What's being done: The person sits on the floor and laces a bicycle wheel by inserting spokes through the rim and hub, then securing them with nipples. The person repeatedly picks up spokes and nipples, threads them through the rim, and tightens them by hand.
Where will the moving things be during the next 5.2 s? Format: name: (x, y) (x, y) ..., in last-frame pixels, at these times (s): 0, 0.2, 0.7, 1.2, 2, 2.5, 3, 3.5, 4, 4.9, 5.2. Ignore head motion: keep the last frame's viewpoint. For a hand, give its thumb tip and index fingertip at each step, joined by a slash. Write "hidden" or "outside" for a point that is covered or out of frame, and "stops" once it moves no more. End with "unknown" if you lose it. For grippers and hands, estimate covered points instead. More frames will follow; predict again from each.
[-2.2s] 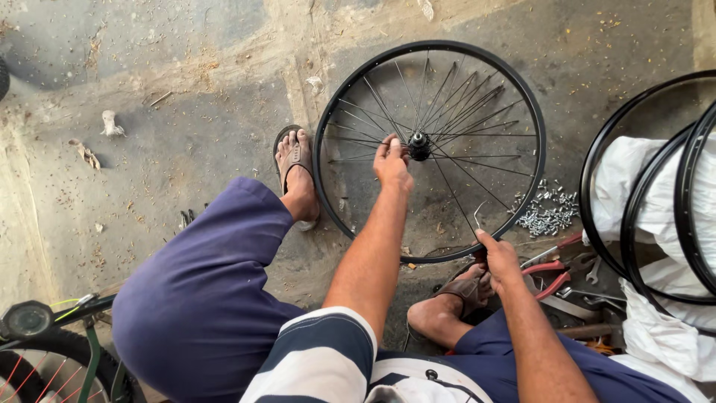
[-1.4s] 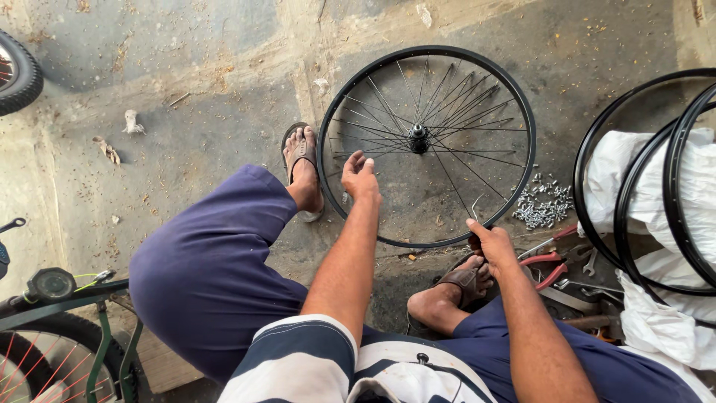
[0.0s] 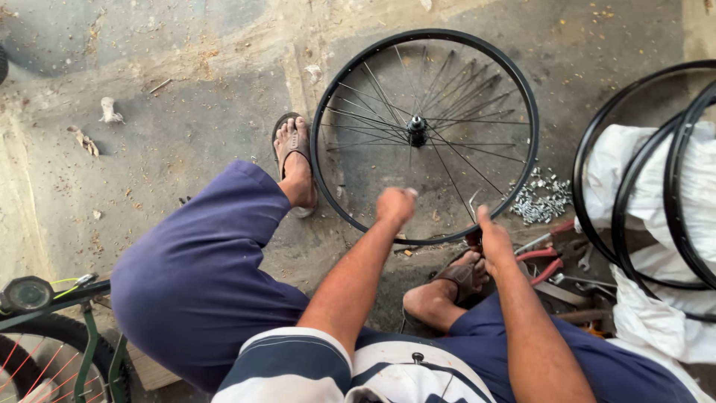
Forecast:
black bicycle wheel with hub and spokes: (423, 135) (424, 129) (421, 123) (431, 121) (423, 112) (421, 101) (423, 91) (421, 87) (430, 92) (418, 118) (427, 125)
left hand: (414, 188)/(408, 190) (469, 178)/(472, 190) (476, 200)/(475, 208) (501, 187)/(495, 194) (492, 171)/(491, 181) (489, 158)/(488, 170) (492, 149)/(492, 159) (491, 154)/(490, 160) (487, 140)/(478, 136) (475, 185)/(475, 183) (487, 193)/(487, 190)
right hand: (482, 209)/(469, 228) (497, 199)/(476, 218) (504, 219)/(502, 211) (528, 212)/(531, 211) (507, 194)/(517, 188) (500, 178)/(511, 172) (503, 167)/(507, 161) (491, 167)/(494, 160) (491, 177)/(494, 171) (480, 194)/(484, 188) (490, 201)/(494, 195)

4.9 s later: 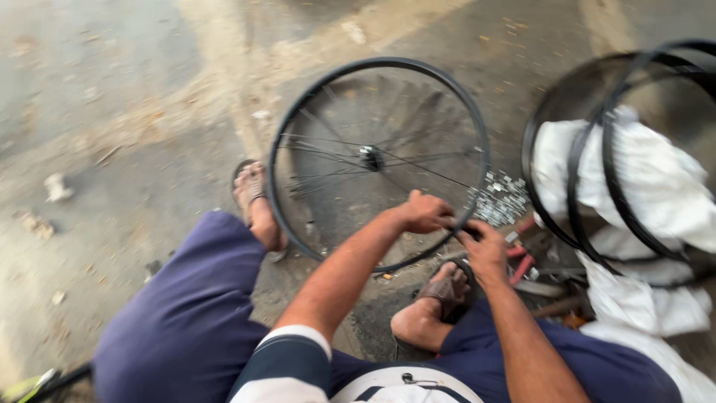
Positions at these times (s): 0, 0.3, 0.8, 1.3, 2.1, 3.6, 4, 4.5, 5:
black bicycle wheel with hub and spokes: (377, 162) (388, 167) (399, 175) (399, 181) (404, 203) (392, 199) (389, 206) (395, 203) (391, 209)
small dark red-handled screwdriver: hidden hidden hidden (484, 262) hidden hidden (475, 276) (484, 276) (480, 290)
left hand: (452, 226)/(451, 221) (466, 231)/(465, 226) (479, 237)/(477, 232) (457, 203)/(460, 190) (300, 144)/(304, 132) (336, 144)/(335, 134) (468, 275)/(467, 267) (475, 268)/(472, 260) (471, 271)/(467, 264)
right hand: (458, 233)/(461, 226) (470, 238)/(473, 230) (481, 245)/(483, 237) (491, 243)/(483, 246) (489, 275)/(484, 280) (483, 284)/(482, 272) (478, 280)/(481, 265) (484, 273)/(486, 258) (479, 287)/(476, 274)

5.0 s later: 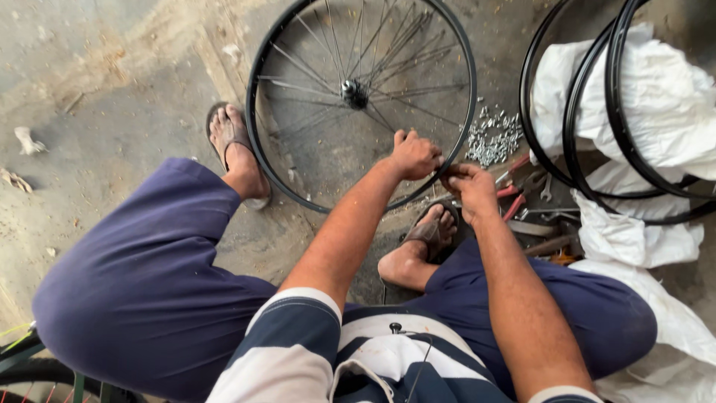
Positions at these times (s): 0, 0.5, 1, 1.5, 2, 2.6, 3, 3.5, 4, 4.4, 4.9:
black bicycle wheel with hub and spokes: (359, 97) (361, 101) (363, 99) (363, 90) (365, 84) (372, 80) (375, 81) (373, 74) (373, 72) (368, 65) (366, 63)
small dark red-handled screwdriver: (449, 179) (451, 184) (449, 189) (449, 184) (463, 164) (460, 158) (457, 154) (454, 149) (461, 144) (454, 137) (447, 136)
left hand: (441, 162)/(439, 157) (442, 165)/(440, 162) (446, 162)/(443, 162) (421, 128)/(409, 125) (427, 162)/(428, 168) (454, 128)/(447, 125) (469, 97)/(466, 90) (455, 125)/(460, 132) (462, 119)/(465, 128) (455, 113)/(458, 122) (450, 112)/(452, 121)
right hand: (448, 175)/(446, 163) (453, 173)/(449, 172) (445, 178)/(443, 176) (444, 170)/(441, 169) (462, 148)/(459, 149) (475, 168)/(474, 162) (471, 166)/(470, 161) (481, 151)/(478, 147) (483, 145)/(486, 138) (469, 143)/(471, 133) (468, 139)/(468, 131)

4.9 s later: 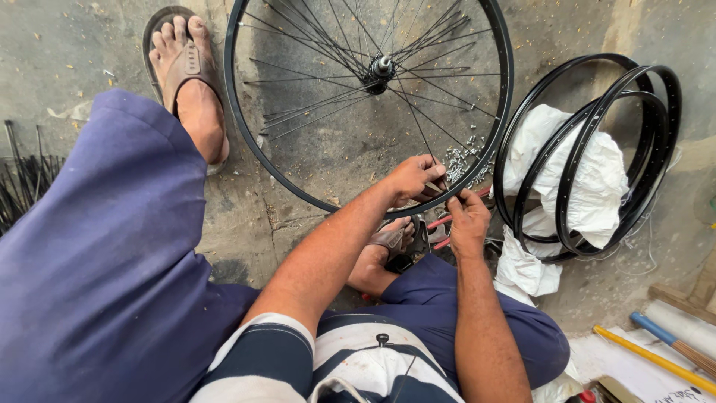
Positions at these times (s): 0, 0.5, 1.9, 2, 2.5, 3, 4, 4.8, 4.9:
black bicycle wheel with hub and spokes: (373, 76) (371, 69) (380, 72) (379, 73) (383, 73) (386, 75) (396, 74) (381, 41) (378, 35)
small dark red-handled screwdriver: (433, 188) (427, 177) (447, 169) (446, 170) (452, 172) (456, 178) (443, 174) (433, 155) (429, 153)
left hand: (444, 167)/(441, 175) (441, 155)/(441, 161) (440, 158)/(438, 151) (440, 158)/(438, 152) (445, 159)/(439, 154) (444, 167)/(441, 162) unknown
right hand: (450, 198)/(451, 189) (444, 188)/(444, 183) (436, 164)/(439, 154) (434, 164)/(437, 155) (441, 166)/(444, 159) (444, 172)/(449, 164) (448, 133)/(449, 129) (440, 129)/(435, 131) (433, 130)/(428, 132)

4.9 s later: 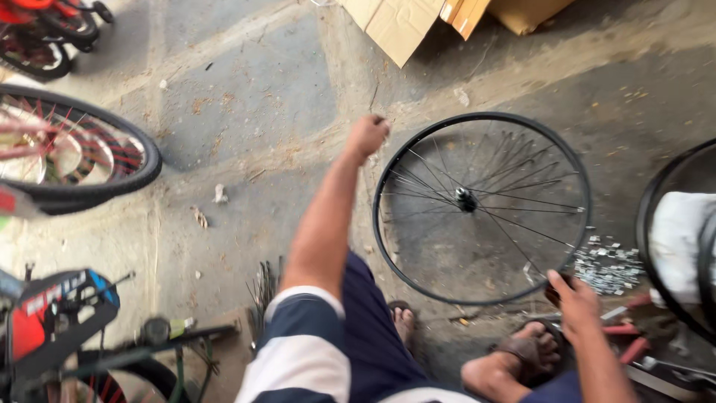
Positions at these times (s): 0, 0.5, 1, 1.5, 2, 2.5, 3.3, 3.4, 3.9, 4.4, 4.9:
black bicycle wheel with hub and spokes: (478, 206) (483, 211) (482, 216) (483, 216) (480, 219) (477, 219) (466, 218) (466, 218) (461, 217) stops
left hand: (392, 119)/(392, 120) (400, 151)/(403, 145) (414, 143)/(419, 132) (414, 137)/(423, 132) (439, 123)/(447, 123) (436, 124)/(447, 125) (471, 118)/(482, 120) (484, 119)/(495, 122) (503, 126)/(510, 129) (535, 140)/(537, 148) (538, 157)/(547, 163)
right hand: (550, 269)/(548, 272) (555, 290)/(564, 297) (553, 300)/(561, 303) (553, 299)/(562, 303) (549, 301)/(558, 302) (542, 299)/(552, 303) (536, 296)/(550, 303) (534, 293)/(548, 299) (531, 289)/(542, 296) (527, 290)/(549, 299) (524, 287)/(535, 292)

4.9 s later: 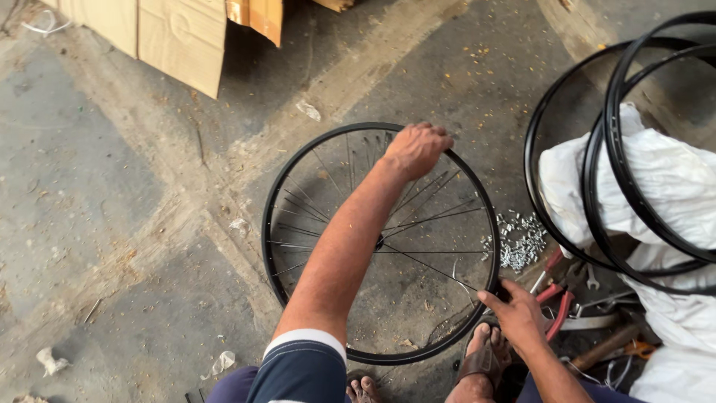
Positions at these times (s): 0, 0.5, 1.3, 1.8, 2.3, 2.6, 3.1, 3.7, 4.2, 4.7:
black bicycle wheel with hub and spokes: (379, 243) (390, 238) (383, 237) (383, 233) (383, 232) (384, 231) (385, 230) (370, 228) (377, 233) (378, 234)
left hand: (436, 147)/(445, 148) (437, 142)/(452, 133) (384, 116)/(392, 119) (335, 119)/(342, 118) (336, 118)/(344, 118) (318, 122)/(330, 114) (301, 135)/(311, 133) (448, 242)/(455, 235) (465, 289)/(465, 277) (465, 297)/(462, 286)
right hand: (479, 293)/(487, 288) (482, 289)/(492, 283) (482, 287)/(490, 280) (481, 284)/(489, 280) (481, 283)/(489, 278) (482, 282)/(492, 279) (484, 280)/(490, 274) (488, 290)/(479, 276) (479, 298)/(470, 288) (478, 303)/(470, 296)

